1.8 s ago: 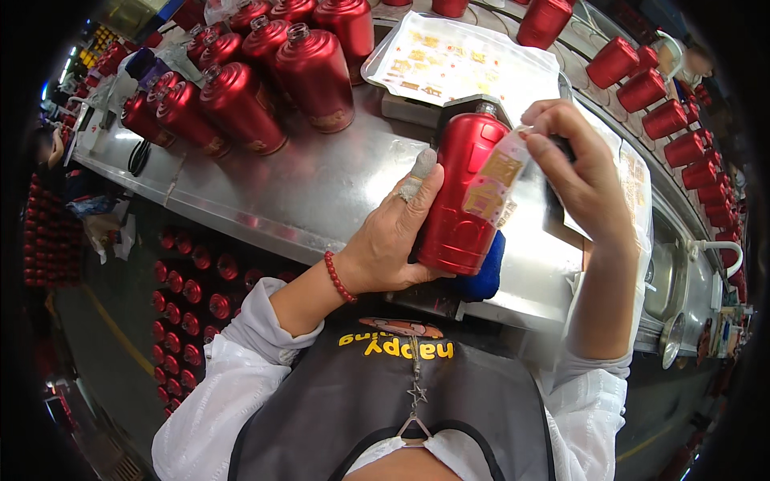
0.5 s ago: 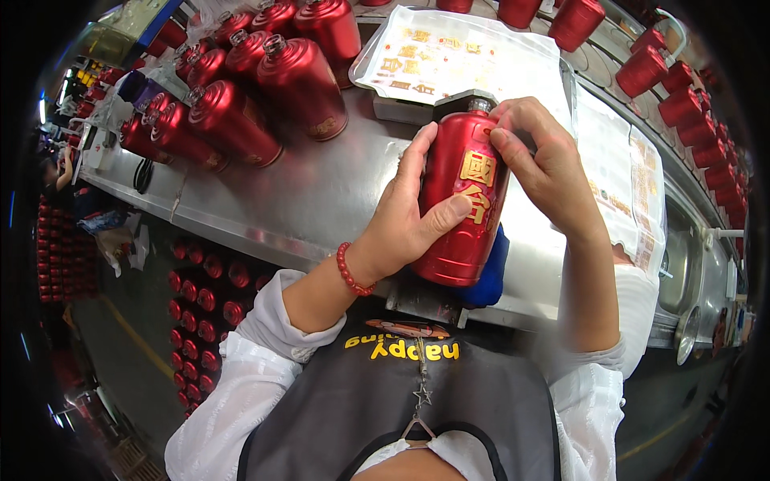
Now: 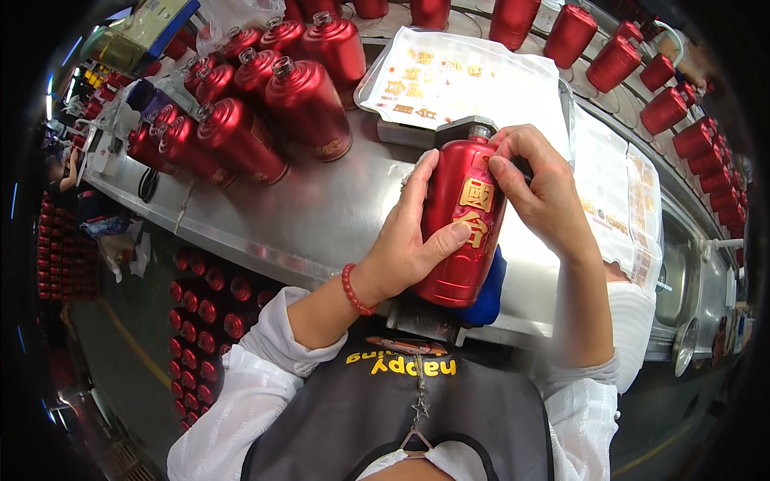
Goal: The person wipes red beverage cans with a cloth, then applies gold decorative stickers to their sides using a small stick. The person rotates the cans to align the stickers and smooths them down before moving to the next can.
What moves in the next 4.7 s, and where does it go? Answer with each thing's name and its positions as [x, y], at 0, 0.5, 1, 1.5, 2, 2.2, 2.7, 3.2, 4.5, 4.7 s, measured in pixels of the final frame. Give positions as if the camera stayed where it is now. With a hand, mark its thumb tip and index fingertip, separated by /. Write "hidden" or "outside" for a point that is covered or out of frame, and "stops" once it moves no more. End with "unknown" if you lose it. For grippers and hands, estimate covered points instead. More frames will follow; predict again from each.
red bottle: [463, 220] [463, 220] [461, 220] [461, 219] [461, 220] [460, 219] [460, 223] [462, 223] [442, 226] [453, 226]
gold character sticker: [475, 202] [475, 200] [473, 201] [472, 204] [472, 204] [472, 202] [472, 201] [472, 203] [442, 188] [447, 195]
dark green squeegee: hidden hidden hidden hidden hidden hidden hidden hidden [483, 155] [480, 197]
left hand: [469, 227]/[434, 159] [468, 225]/[434, 156] [462, 196]/[439, 148] [477, 154]/[462, 144] [482, 155]/[461, 142] [479, 172]/[472, 139] [481, 155]/[493, 132] [479, 167]/[488, 134] [393, 224]/[400, 167] [401, 244]/[414, 163]
right hand: [495, 159]/[504, 162] [498, 212]/[516, 167] [483, 224]/[515, 171] [479, 227]/[516, 172] [479, 227]/[514, 172] [479, 227]/[513, 171] [479, 229]/[512, 173] [478, 230]/[511, 173] [471, 185]/[486, 170] [480, 193]/[492, 179]

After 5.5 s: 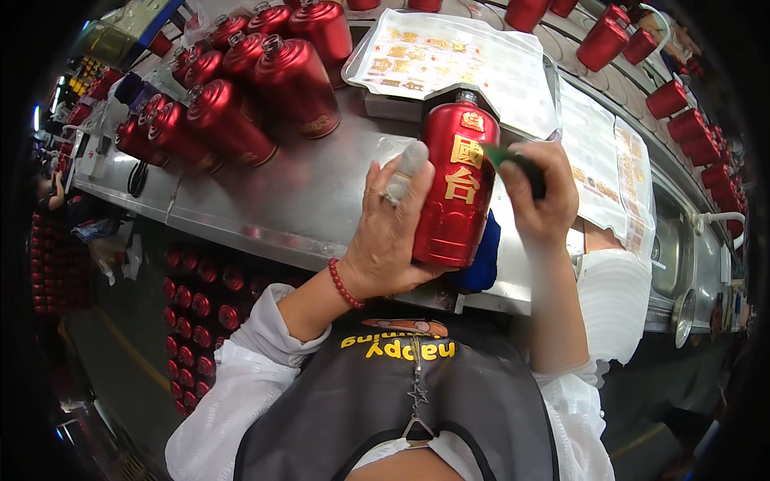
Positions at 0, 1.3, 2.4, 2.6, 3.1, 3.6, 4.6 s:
red bottle: [457, 183] [474, 175] [468, 170] [468, 171] [474, 170] [459, 179] [452, 184]
gold character sticker: [466, 159] [449, 152] [441, 155] [441, 155] [446, 159] [471, 161] [467, 161]
gold dragon band sticker: [597, 185] [597, 185] [591, 184] [596, 184] [605, 170] [617, 153] [583, 161]
left hand: [459, 270]/[441, 175] [460, 285]/[478, 238] [456, 270]/[475, 240] [455, 271]/[474, 238] [453, 252]/[478, 210] [472, 218]/[496, 185] [480, 166]/[489, 105]
right hand: [498, 172]/[505, 160] [623, 210]/[617, 203] [616, 195]/[625, 199] [624, 180]/[630, 181] [625, 155]/[629, 154] [640, 143]/[650, 145] [615, 148]/[638, 155]

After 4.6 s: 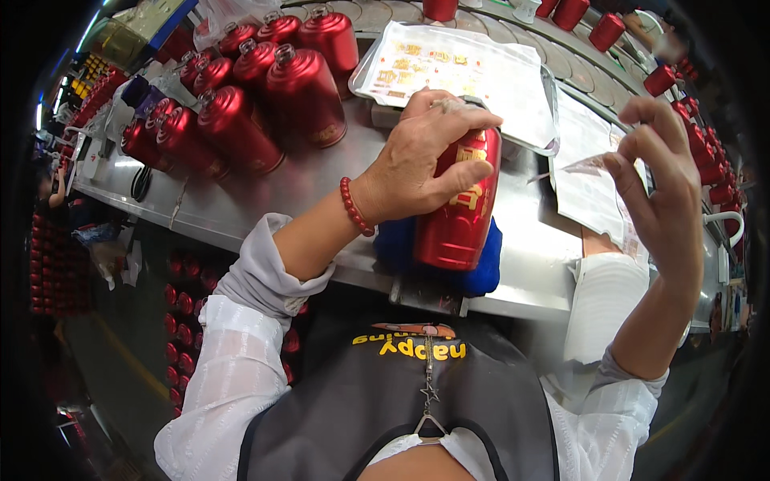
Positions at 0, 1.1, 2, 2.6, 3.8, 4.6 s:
gold dragon band sticker: [580, 168] [467, 232] [464, 232] stops
left hand: [486, 175]/[494, 118] [432, 218]/[418, 226] [431, 219]/[416, 224] [429, 214]/[417, 212] [431, 241]/[420, 167] [436, 277]/[416, 181]
right hand: [610, 156]/[632, 162] [517, 235]/[530, 246] [509, 237]/[522, 246] [515, 231]/[519, 222] [473, 254]/[497, 192] [473, 260]/[505, 193]

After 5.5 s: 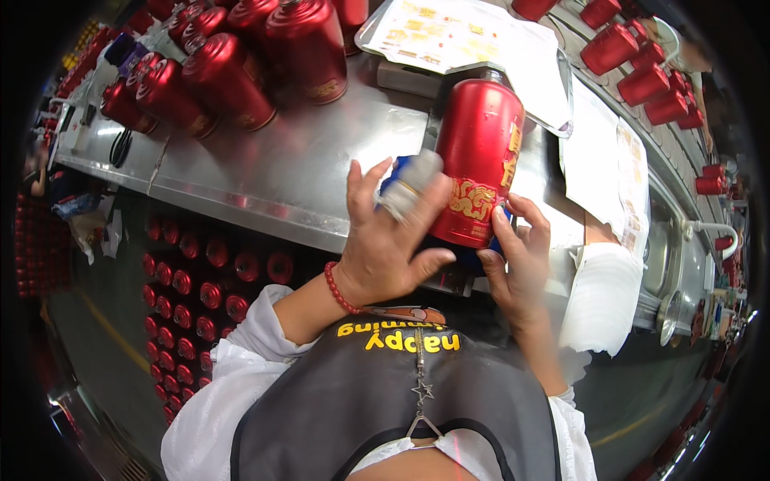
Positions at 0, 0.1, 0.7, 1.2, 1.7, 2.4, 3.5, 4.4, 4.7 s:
gold character sticker: [513, 144] [514, 141] [509, 142] [452, 124] [455, 125] [446, 121] hidden [468, 127] [502, 138]
gold dragon band sticker: [474, 201] [470, 194] [477, 208] [458, 199] [463, 202] [441, 194] [451, 194] [458, 197] [463, 199]
dark green squeegee: hidden hidden hidden hidden hidden [488, 202] [508, 196] [523, 207] [522, 217]
left hand: [457, 257]/[463, 193] [484, 274]/[512, 230] [460, 237]/[484, 175] [456, 241]/[432, 150] [462, 247]/[447, 150] [454, 243]/[428, 147] [446, 233]/[425, 143] [456, 236]/[437, 137] [449, 234]/[430, 137]
right hand: [478, 249]/[489, 211] [480, 248]/[491, 210] [475, 247]/[495, 203] [478, 254]/[503, 211] [473, 251]/[495, 204] [494, 188]/[504, 170] [514, 174]/[511, 170] [530, 186]/[530, 182] [504, 217]/[523, 193]

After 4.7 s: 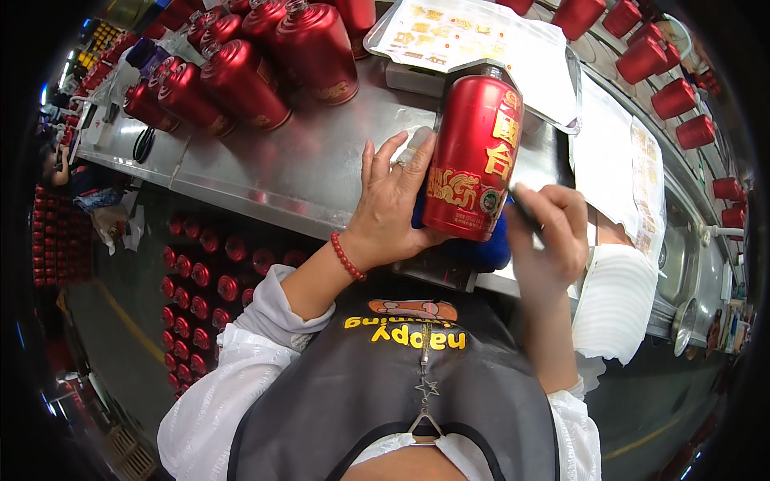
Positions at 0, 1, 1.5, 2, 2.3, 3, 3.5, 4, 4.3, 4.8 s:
dark green squeegee: [522, 210] [485, 184] [520, 207] hidden hidden hidden hidden hidden [629, 390] hidden
white cover sheet: [616, 301] [616, 301] [616, 301] [616, 301] [608, 309] [608, 309] [648, 337] [657, 400] [609, 368] hidden
left hand: [453, 230]/[432, 134] [471, 232]/[445, 129] [461, 229]/[494, 207] [436, 223]/[413, 155] [463, 252]/[457, 183] [583, 277]/[582, 246] [575, 292]/[593, 262] [565, 293]/[587, 263] [563, 290]/[581, 255] [573, 247]/[575, 214]
right hand: [505, 212]/[520, 186] [488, 162]/[494, 142] [526, 185]/[524, 174] [608, 297]/[610, 286] [614, 275]/[610, 248] [615, 257]/[617, 252] [685, 336]/[689, 321] [673, 414]/[683, 413] [649, 385]/[653, 382] [634, 368]/[642, 358]

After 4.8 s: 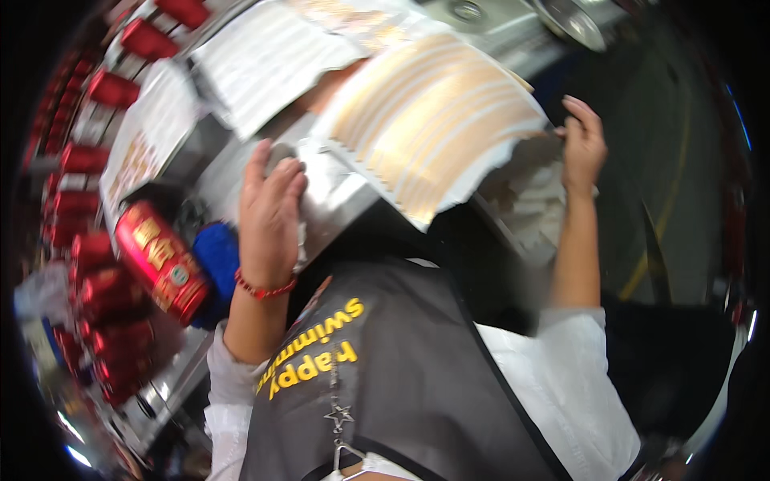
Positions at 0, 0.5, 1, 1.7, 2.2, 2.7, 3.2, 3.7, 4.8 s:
white cover sheet: [267, 63] [267, 63] [267, 63] [262, 57] [238, 65] [233, 63] [258, 56] [246, 27] outside
left hand: [288, 173]/[276, 142] [264, 118]/[272, 120] [269, 122]/[273, 115] [295, 81]/[299, 81] [270, 119]/[277, 113] [269, 118]/[278, 122] [270, 127]/[278, 125] [273, 129]/[274, 136] [286, 92]/[311, 81]
right hand: [572, 118]/[567, 101] [303, 80]/[289, 80] [282, 100]/[274, 95] [299, 74]/[295, 69] [278, 99]/[278, 96] [276, 108]/[275, 107] [264, 27]/[266, 31] [272, 23]/[278, 15] outside

